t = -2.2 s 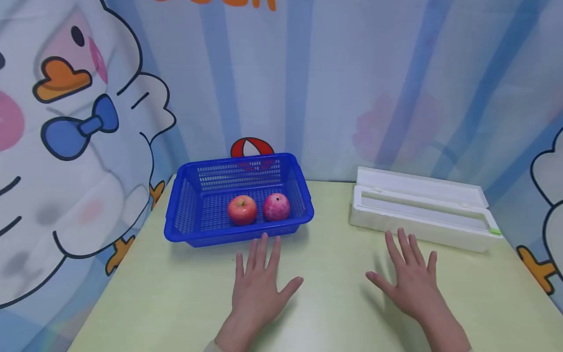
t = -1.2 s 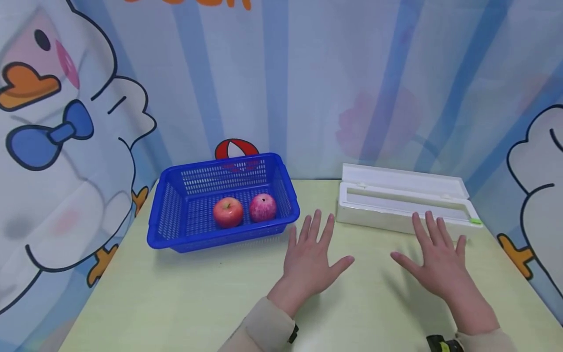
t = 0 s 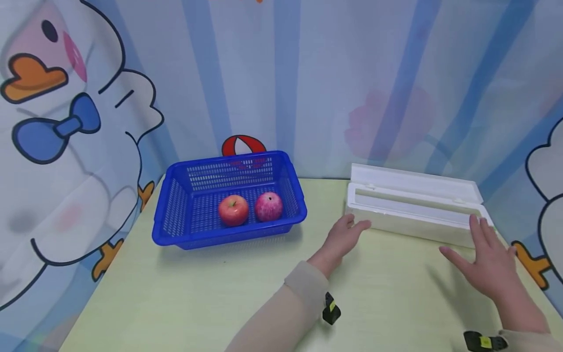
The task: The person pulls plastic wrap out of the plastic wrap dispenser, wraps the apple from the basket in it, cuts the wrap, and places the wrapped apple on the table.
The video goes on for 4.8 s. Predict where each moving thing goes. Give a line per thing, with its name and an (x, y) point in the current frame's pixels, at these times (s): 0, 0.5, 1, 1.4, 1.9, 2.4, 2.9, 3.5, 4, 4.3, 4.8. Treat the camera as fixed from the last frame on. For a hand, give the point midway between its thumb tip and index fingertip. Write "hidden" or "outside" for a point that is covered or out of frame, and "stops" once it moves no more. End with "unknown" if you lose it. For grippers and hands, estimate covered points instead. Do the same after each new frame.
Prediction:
clear plastic wrap sheet: hidden hidden hidden hidden hidden (425, 225) (425, 228) (425, 223) (423, 219) (425, 213) (426, 203)
left hand: (354, 214) (352, 213) (351, 213) (359, 214) (358, 214) (355, 209) (358, 210) (361, 204) (361, 198) (363, 195) (365, 189)
right hand: (444, 225) (458, 227) (472, 230) (482, 234) (480, 232) (477, 228) (467, 225) (463, 225) (461, 220) (464, 212) (465, 199)

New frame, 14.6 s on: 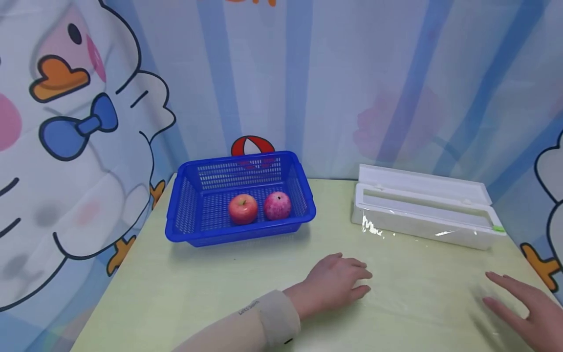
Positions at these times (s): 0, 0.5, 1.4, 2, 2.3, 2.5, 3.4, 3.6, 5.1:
red apple: (243, 209) (243, 209) (243, 209) (243, 209) (243, 209) (243, 209) (245, 209) (245, 208) (309, 197)
left hand: (361, 273) (345, 238) (283, 197) (251, 194) (248, 196) (248, 197) (247, 204) (247, 203) (307, 196)
right hand: (466, 278) (438, 245) (384, 235) (364, 236) (364, 239) (365, 240) (368, 244) (368, 244) (366, 226)

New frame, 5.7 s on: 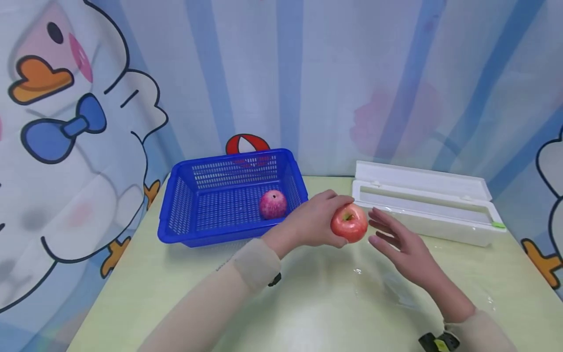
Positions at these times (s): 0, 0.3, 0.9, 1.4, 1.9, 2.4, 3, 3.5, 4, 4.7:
red apple: (349, 223) (362, 231) (379, 242) (391, 245) (418, 255) (425, 258) stops
left hand: (344, 218) (356, 225) (372, 235) (383, 239) (406, 249) (414, 250) (416, 249) (416, 248) (412, 245) (386, 261)
right hand: (362, 221) (370, 224) (381, 230) (392, 233) (415, 243) (423, 245) (425, 245) (428, 245) (435, 243) (443, 267)

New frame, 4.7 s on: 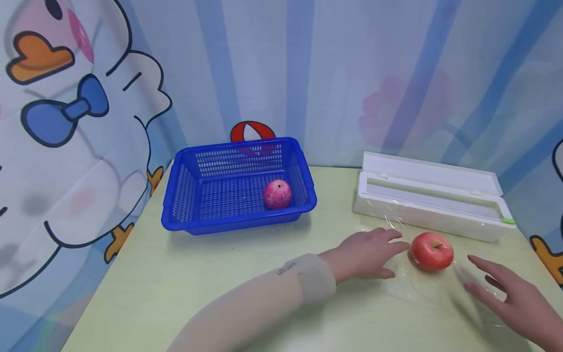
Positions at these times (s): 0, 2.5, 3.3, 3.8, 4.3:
clear plastic wrap sheet: (427, 271) (426, 262) (427, 260) (428, 257) (430, 250)
left hand: (392, 255) (357, 265) (364, 260) (364, 253) (365, 239)

